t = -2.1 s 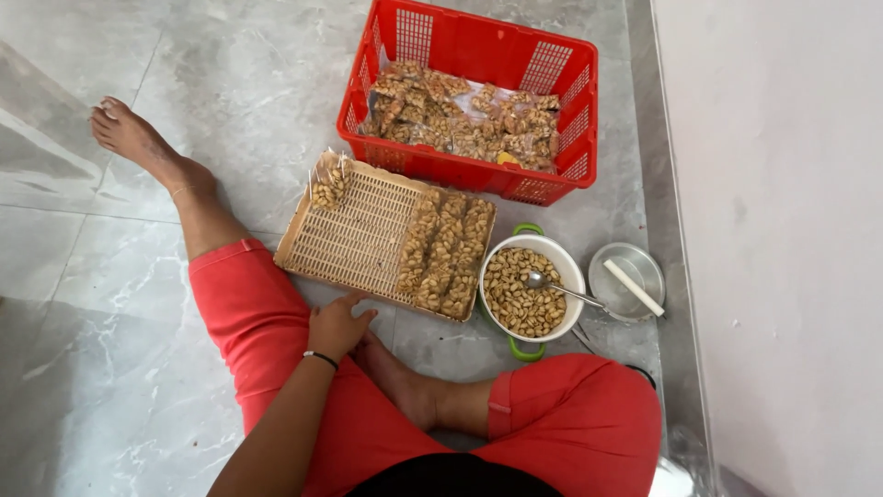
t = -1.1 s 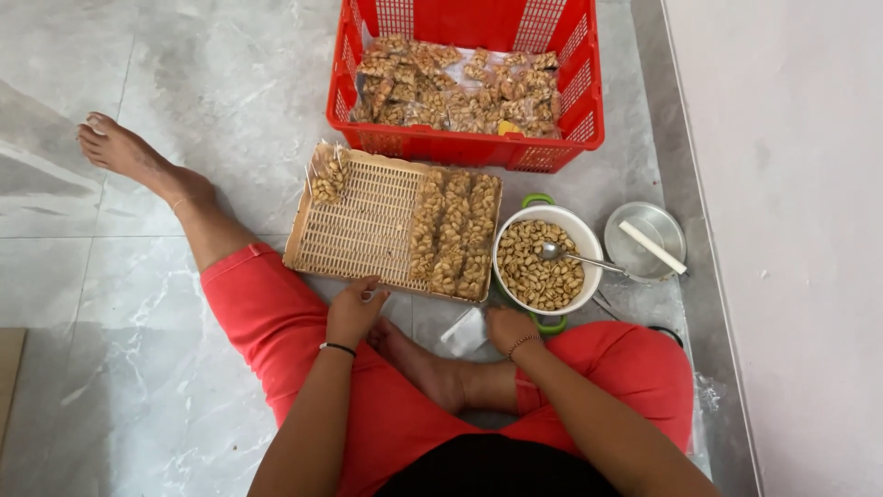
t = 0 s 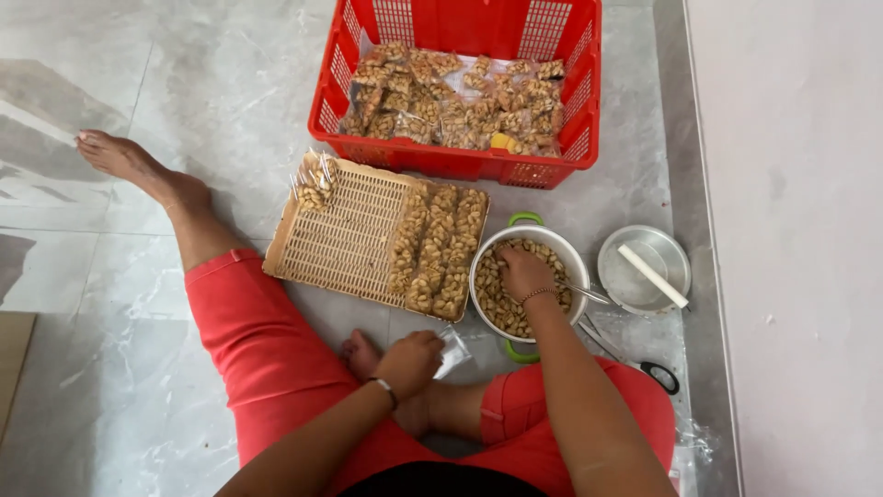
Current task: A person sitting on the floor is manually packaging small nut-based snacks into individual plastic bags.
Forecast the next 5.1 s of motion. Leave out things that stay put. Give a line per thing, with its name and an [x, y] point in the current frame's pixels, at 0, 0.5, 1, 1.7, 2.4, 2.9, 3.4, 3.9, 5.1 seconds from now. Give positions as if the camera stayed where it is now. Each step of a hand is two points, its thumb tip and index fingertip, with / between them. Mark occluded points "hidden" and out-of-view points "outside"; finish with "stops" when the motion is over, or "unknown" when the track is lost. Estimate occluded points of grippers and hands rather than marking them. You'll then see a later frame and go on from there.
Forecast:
small clear plastic snack bag: hidden hidden hidden [469, 311] [484, 284] [489, 283] [481, 294] [480, 298] [473, 300]
left hand: [436, 357]/[443, 341] [437, 356]/[452, 331] [438, 340]/[436, 342] [462, 319]/[456, 318] [466, 290]/[467, 272] [474, 297]/[472, 296] [481, 305]/[473, 305] [483, 307]/[478, 307] [464, 298]/[452, 307]
right hand: [503, 264]/[500, 258] [639, 389]/[640, 391] [564, 283]/[564, 270] [483, 304]/[472, 304] [511, 279]/[501, 282] [514, 269]/[509, 279] [486, 290]/[494, 287] [486, 295]/[485, 286] [488, 299]/[474, 300]

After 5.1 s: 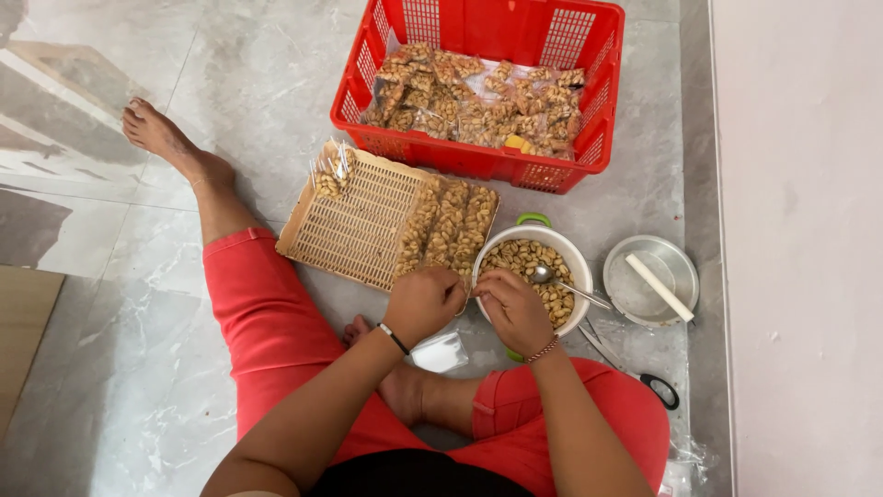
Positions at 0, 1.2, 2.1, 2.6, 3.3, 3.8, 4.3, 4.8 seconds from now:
small clear plastic snack bag: [470, 290] [449, 289] [449, 291] [450, 289] [447, 288] [458, 301] [470, 291] [468, 291]
left hand: [462, 288]/[450, 297] [190, 160]/[150, 152] [199, 171]/[170, 165] [201, 170]/[172, 167] [223, 176]/[187, 157] [466, 316]/[462, 263] [472, 297]/[470, 281] [470, 306]/[468, 286]
right hand: [484, 290]/[471, 290] [468, 297]/[464, 293] [466, 298]/[461, 295] [466, 298]/[461, 293] [463, 296]/[457, 291] [459, 303]/[459, 294] [480, 298]/[472, 287] [472, 304]/[464, 293]

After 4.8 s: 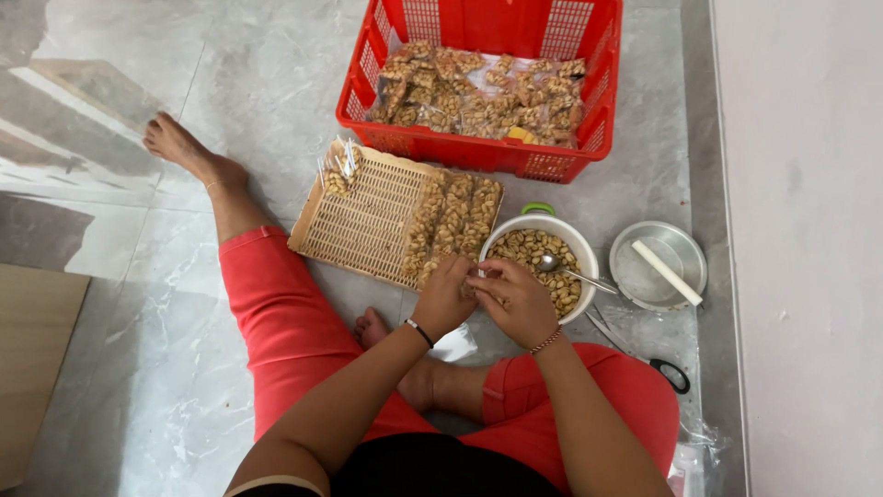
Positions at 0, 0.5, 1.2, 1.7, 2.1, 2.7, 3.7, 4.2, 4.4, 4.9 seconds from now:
small clear plastic snack bag: [473, 280] [465, 287] [452, 292] [462, 303] [460, 306] [461, 301] [516, 257] [529, 257] stops
metal spoon: [574, 273] [574, 273] [568, 270] [560, 254] [552, 262] [546, 271] [590, 253] [590, 251] [589, 252] [571, 255]
left hand: [476, 295]/[474, 276] [478, 295]/[467, 283] [467, 296]/[452, 285] [478, 307]/[464, 297] [477, 311]/[462, 300] [478, 307]/[464, 297] [522, 266]/[513, 254] [530, 265]/[521, 252] stops
right hand: [476, 291]/[468, 281] [479, 291]/[468, 284] [592, 278]/[598, 272] [590, 251]/[576, 250] [581, 258]/[566, 257] [573, 260]/[560, 263] [648, 244]/[627, 246] [647, 242]/[627, 246] [648, 243]/[627, 246] [620, 246]/[604, 249]

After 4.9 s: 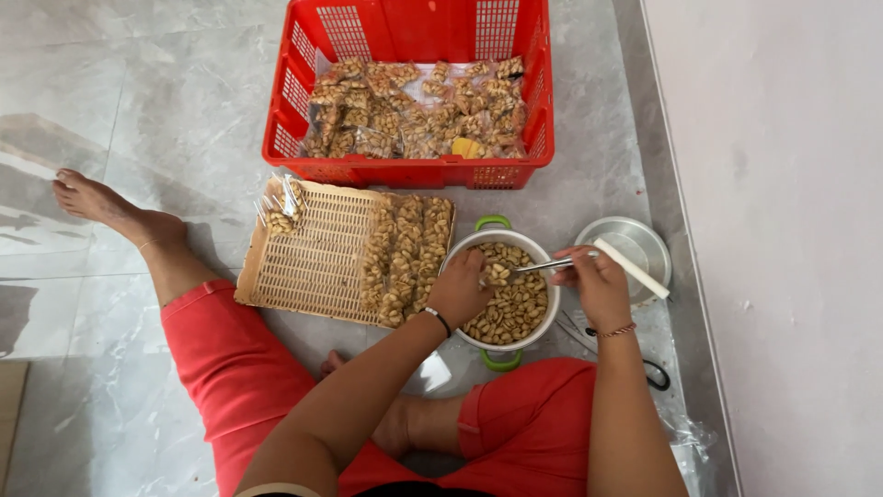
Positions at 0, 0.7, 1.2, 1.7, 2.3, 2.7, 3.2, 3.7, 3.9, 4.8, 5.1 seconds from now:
small clear plastic snack bag: [488, 276] [474, 278] [458, 282] [467, 278] [493, 282] [480, 281] [453, 274] [454, 274] [452, 274] [476, 275] [494, 283]
metal spoon: [533, 268] [553, 265] [510, 294] [525, 280] [536, 271] [555, 264] [512, 279] [512, 295] [515, 283] [551, 264] [534, 272]
left hand: [492, 286]/[483, 271] [477, 286]/[470, 271] [465, 289]/[454, 273] [472, 288]/[462, 271] [495, 286]/[489, 273] [482, 289]/[478, 272] [457, 279]/[451, 263] [459, 278]/[452, 264] [459, 281]/[451, 265] [478, 285]/[472, 270] [491, 292]/[485, 276]
right hand: [580, 251]/[565, 256] [589, 250]/[572, 258] [529, 278]/[521, 284] [569, 256]/[559, 263] [582, 259]/[567, 265] [591, 266]/[574, 272] [543, 265]/[530, 268] [538, 270]/[530, 277] [555, 263]/[547, 266] [616, 253]/[603, 256] [585, 260]/[567, 266]

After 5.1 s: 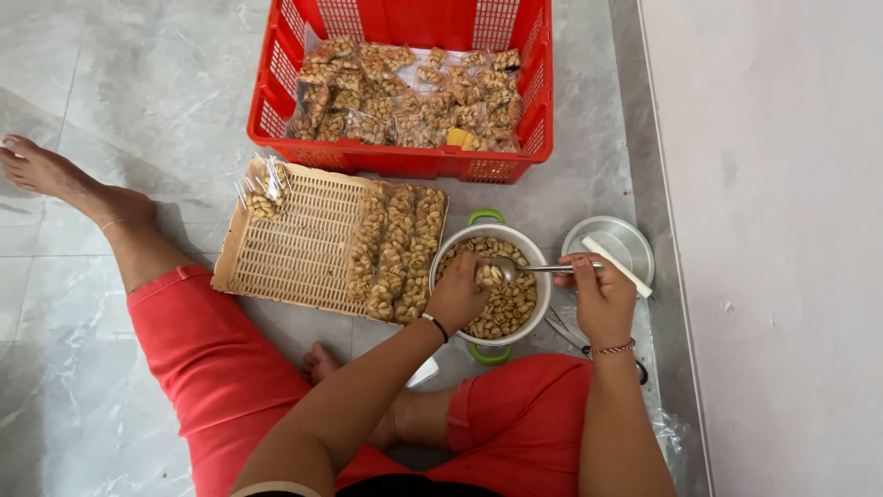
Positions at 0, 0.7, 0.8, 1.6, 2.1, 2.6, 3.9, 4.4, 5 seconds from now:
small clear plastic snack bag: [487, 277] [481, 276] [479, 276] [500, 294] [499, 285] [494, 286] [486, 296] [481, 301] [327, 199]
metal spoon: [535, 269] [542, 267] [547, 264] hidden hidden [544, 292] stops
left hand: [484, 287]/[479, 270] [480, 287]/[474, 265] [477, 287]/[472, 264] [501, 310]/[503, 285] [504, 290]/[500, 274] [487, 290]/[489, 280] [486, 297]/[490, 285] [476, 307]/[475, 293] [326, 192]/[329, 189]
right hand: [584, 259]/[565, 264] [601, 254]/[583, 258] [602, 254]/[585, 258] [511, 284]/[508, 280] [511, 289]/[510, 281] [496, 293]/[501, 281] [490, 301]/[493, 292] [475, 312]/[480, 298] [483, 293]/[481, 275]

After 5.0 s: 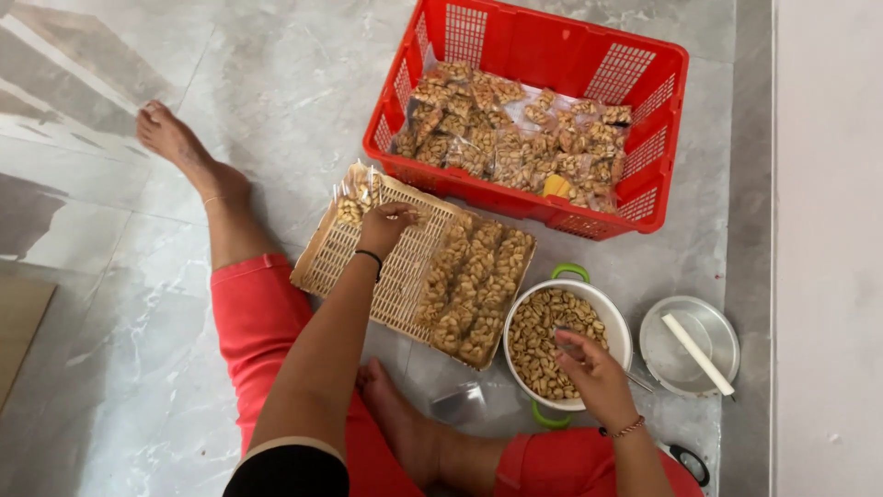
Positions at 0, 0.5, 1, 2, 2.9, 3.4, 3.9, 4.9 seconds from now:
small clear plastic snack bag: [413, 218] [445, 213] [444, 211] [421, 221] [439, 210] [444, 213] [444, 209] [439, 219]
left hand: [414, 212]/[417, 209] [441, 210]/[433, 208] [437, 207]/[437, 204] [398, 221]/[380, 213] [426, 198]/[434, 203] [433, 202]/[443, 204] [436, 204]/[443, 195] [424, 217]/[418, 207]
right hand: [558, 354]/[556, 332] [549, 359]/[543, 341] [548, 363]/[540, 345] [556, 370]/[559, 341] [554, 355]/[546, 340] [549, 358]/[541, 341] stops

